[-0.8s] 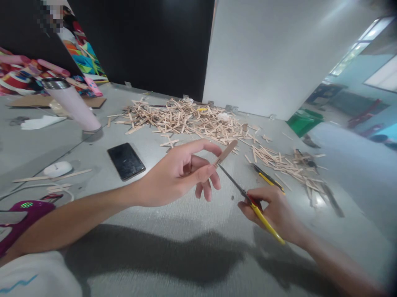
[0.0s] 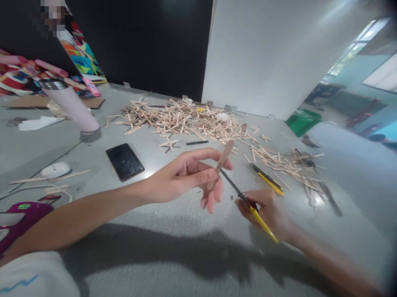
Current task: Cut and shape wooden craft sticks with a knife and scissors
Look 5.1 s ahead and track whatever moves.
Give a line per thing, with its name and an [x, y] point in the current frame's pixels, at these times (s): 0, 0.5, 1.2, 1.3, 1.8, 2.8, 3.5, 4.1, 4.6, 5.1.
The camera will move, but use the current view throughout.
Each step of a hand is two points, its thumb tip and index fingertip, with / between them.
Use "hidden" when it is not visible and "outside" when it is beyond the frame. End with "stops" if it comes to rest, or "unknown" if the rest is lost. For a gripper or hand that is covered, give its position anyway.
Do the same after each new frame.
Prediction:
scissors with red and yellow handles: [248, 205] [249, 204] [249, 203] [249, 203] [248, 203] [250, 209] [249, 197] [249, 191] [249, 192] [248, 208]
notched wooden craft stick: [219, 167] [216, 167] [215, 162] [215, 162] [214, 164] [216, 167] [212, 155] [208, 151] [207, 150] [213, 160]
left hand: [221, 170]/[232, 171] [220, 168]/[225, 165] [221, 165]/[225, 165] [220, 167]/[226, 168] [218, 171]/[227, 170] [219, 170]/[227, 168] [216, 158]/[224, 156] [216, 155]/[219, 156] [215, 154]/[213, 158] [219, 167]/[217, 157]

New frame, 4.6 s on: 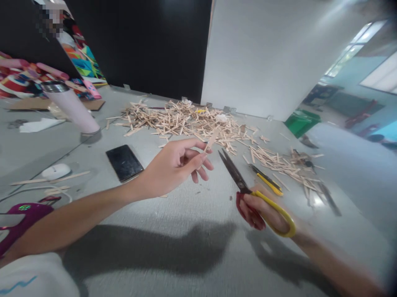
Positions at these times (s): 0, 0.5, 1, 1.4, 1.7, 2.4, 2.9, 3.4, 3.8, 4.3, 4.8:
scissors with red and yellow handles: [247, 192] [246, 208] [246, 211] [246, 212] [246, 211] [245, 214] [238, 216] stops
notched wooden craft stick: [205, 151] [211, 160] [212, 161] [212, 162] [212, 163] [213, 166] [201, 172] [206, 167] [202, 171] stops
left hand: [214, 154]/[211, 158] [218, 167]/[216, 158] [217, 168]/[214, 159] [212, 169]/[215, 159] [214, 171]/[215, 161] [216, 177]/[215, 167] [210, 160]/[208, 176] [211, 164]/[207, 175] [213, 157]/[211, 173] stops
right hand: [236, 196]/[252, 223] [236, 211]/[248, 240] [236, 214]/[247, 242] [235, 215]/[247, 244] [234, 213]/[248, 246] [226, 217]/[253, 245] [220, 220]/[250, 242] [225, 218]/[252, 251] [222, 218]/[244, 246] [221, 219]/[248, 246] [226, 218]/[252, 251]

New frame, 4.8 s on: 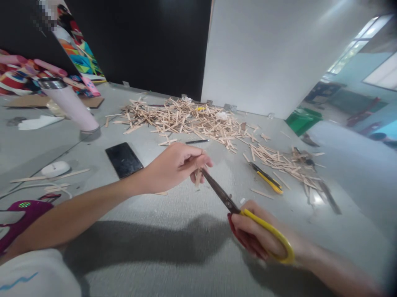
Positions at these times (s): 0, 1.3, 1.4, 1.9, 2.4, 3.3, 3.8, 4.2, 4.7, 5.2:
scissors with red and yellow handles: [239, 212] [238, 213] [237, 213] [238, 207] [238, 203] [241, 198] [242, 198] [242, 205] [242, 202] [241, 198]
notched wooden craft stick: [200, 170] [196, 174] [195, 174] [197, 170] [199, 169] [193, 159] [200, 155] [204, 162] [200, 166] [201, 163]
left hand: [212, 158]/[210, 172] [214, 169]/[208, 183] [215, 171]/[207, 184] [206, 179]/[216, 176] [201, 181]/[216, 173] [200, 167]/[200, 164] [206, 166]/[203, 158] [209, 173]/[206, 165] [204, 174]/[206, 173] [200, 170]/[204, 170]
right hand: [225, 216]/[251, 249] [223, 217]/[252, 247] [222, 219]/[251, 245] [225, 214]/[254, 241] [230, 205]/[248, 235] [228, 201]/[247, 223] [232, 203]/[241, 225] [229, 206]/[246, 236] [229, 206]/[256, 236] [228, 199]/[256, 231]

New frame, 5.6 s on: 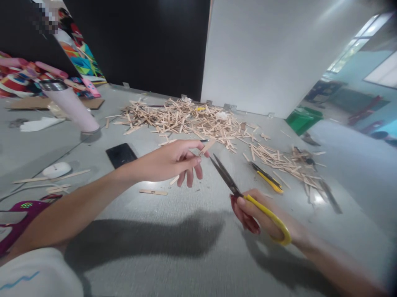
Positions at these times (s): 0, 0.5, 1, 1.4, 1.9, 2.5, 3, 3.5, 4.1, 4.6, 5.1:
scissors with red and yellow handles: [242, 196] [243, 200] [245, 202] [244, 205] [244, 208] [241, 214] [241, 215] [244, 215] [242, 209] [241, 211] [238, 213]
notched wooden craft stick: [201, 154] [206, 154] [204, 159] [206, 162] [208, 163] [205, 165] [204, 169] [200, 173] [203, 165] [207, 163] [206, 163]
left hand: [205, 160]/[206, 160] [206, 156]/[212, 162] [213, 162]/[206, 161] [216, 170]/[208, 162] [215, 171]/[206, 162] [213, 155]/[211, 168] [211, 160]/[207, 177] [209, 166]/[205, 181] [212, 154]/[211, 168] [214, 152]/[214, 165] [214, 153]/[214, 165]
right hand: [232, 197]/[246, 225] [232, 205]/[245, 229] [233, 206]/[247, 230] [236, 208]/[247, 234] [232, 207]/[246, 241] [222, 217]/[248, 246] [222, 218]/[253, 248] [226, 219]/[264, 256] [230, 208]/[248, 241] [223, 209]/[244, 246] [220, 215]/[242, 244]

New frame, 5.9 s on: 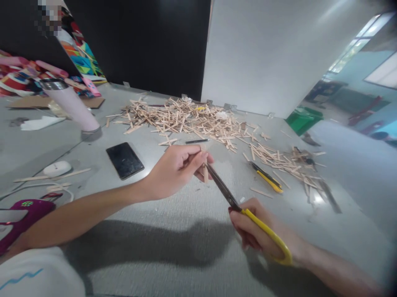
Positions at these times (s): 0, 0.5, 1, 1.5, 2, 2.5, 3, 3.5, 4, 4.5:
scissors with red and yellow handles: [241, 210] [240, 211] [242, 212] [244, 207] [240, 205] [239, 206] [238, 201] [243, 194] [246, 191] [240, 188]
notched wooden craft stick: [205, 164] [206, 165] [205, 166] [202, 168] [200, 169] [199, 169] [201, 166] [206, 154] [213, 170] [218, 187]
left hand: [215, 153]/[211, 168] [213, 157]/[211, 172] [212, 159]/[209, 175] [211, 160]/[209, 174] [212, 164]/[203, 181] [211, 165]/[206, 180] [209, 166]/[214, 171] [210, 165]/[211, 156] [220, 176]/[210, 173] [230, 193]/[219, 191]
right hand: [222, 213]/[245, 239] [222, 212]/[242, 240] [222, 215]/[251, 246] [232, 208]/[259, 247] [227, 207]/[250, 239] [224, 217]/[252, 241] [236, 197]/[254, 230] [242, 189]/[247, 228] [228, 196]/[233, 215] [220, 195]/[235, 210]

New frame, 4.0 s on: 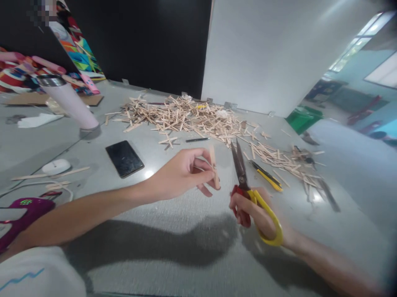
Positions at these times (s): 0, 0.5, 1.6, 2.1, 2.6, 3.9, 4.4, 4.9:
scissors with red and yellow handles: [247, 190] [242, 186] [271, 188] [272, 188] [270, 187] [258, 184] [248, 174] [241, 172]
notched wooden craft stick: [215, 168] [219, 186] [228, 191] [229, 189] [228, 183] [221, 186] [206, 159] [210, 165]
left hand: [221, 175]/[211, 172] [231, 192]/[220, 190] [232, 190]/[226, 193] [230, 186]/[224, 192] [219, 178]/[213, 183] [218, 190]/[220, 193] [208, 164]/[207, 160] [215, 168]/[210, 167]
right hand: [229, 195]/[234, 214] [221, 194]/[236, 208] [243, 195]/[248, 206] [243, 195]/[248, 207] [242, 191]/[246, 201] [236, 188]/[248, 200] [241, 176]/[252, 184] [259, 170]/[260, 172]

